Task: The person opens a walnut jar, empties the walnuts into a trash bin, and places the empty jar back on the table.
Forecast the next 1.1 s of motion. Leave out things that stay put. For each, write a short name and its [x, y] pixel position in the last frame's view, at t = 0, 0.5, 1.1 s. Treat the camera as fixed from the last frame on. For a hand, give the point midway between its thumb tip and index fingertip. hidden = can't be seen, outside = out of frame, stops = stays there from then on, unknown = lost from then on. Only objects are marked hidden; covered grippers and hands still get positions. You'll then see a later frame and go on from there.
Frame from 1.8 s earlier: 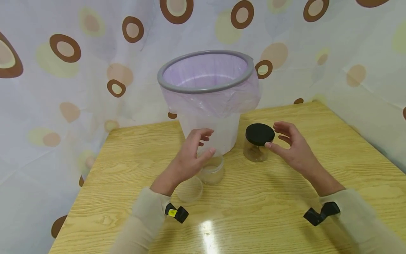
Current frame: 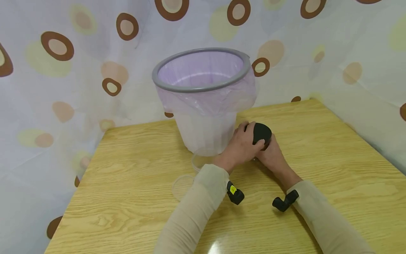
right hand: [259, 138] [260, 139] [259, 146]

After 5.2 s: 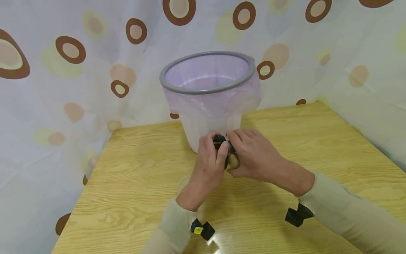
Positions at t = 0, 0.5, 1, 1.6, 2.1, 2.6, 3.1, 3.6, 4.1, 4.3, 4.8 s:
clear plastic jar: [233, 157] [238, 161] [236, 160] [236, 162] [233, 162] [232, 161] [233, 157] [237, 154] [244, 146] [246, 143] [248, 138]
black jar lid: [221, 150] [225, 160] [222, 158] [222, 162] [217, 162] [216, 162] [214, 162] [211, 168] [218, 184] [225, 192] [234, 202]
walnuts: [233, 162] [239, 166] [237, 165] [238, 167] [233, 168] [230, 167] [230, 163] [234, 160] [240, 151] [242, 149] [244, 144]
left hand: [227, 137] [234, 159] [229, 155] [229, 161] [223, 152] [221, 150] [217, 152] [219, 161] [230, 179] [236, 188] [245, 199]
right hand: [232, 152] [237, 156] [235, 156] [235, 158] [234, 159] [234, 158] [238, 157] [242, 154] [248, 146] [249, 143] [252, 139]

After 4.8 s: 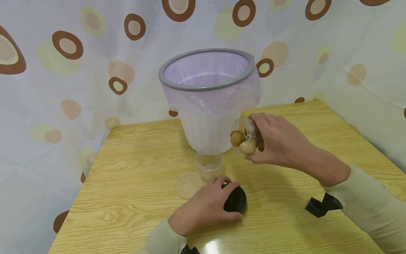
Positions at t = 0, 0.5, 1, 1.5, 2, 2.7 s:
clear plastic jar: [247, 136] [248, 132] [249, 129] [251, 123] [251, 114] [253, 104]
walnuts: [244, 142] [244, 137] [245, 135] [247, 128] [247, 120] [248, 109]
left hand: [244, 196] [246, 199] [246, 191] [234, 165] [206, 122] [188, 74]
right hand: [251, 137] [252, 133] [253, 130] [255, 125] [255, 118] [256, 106]

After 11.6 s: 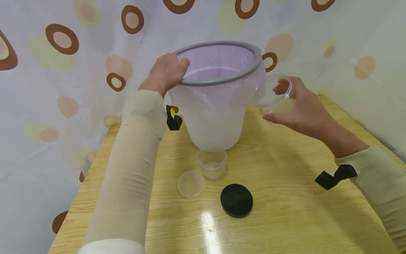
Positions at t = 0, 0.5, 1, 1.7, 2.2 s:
clear plastic jar: [276, 95] [265, 124] [259, 139] [253, 147] [254, 149]
left hand: [188, 69] [188, 67] [188, 67] [189, 62] [188, 48]
right hand: [273, 100] [265, 126] [260, 138] [254, 144] [256, 146]

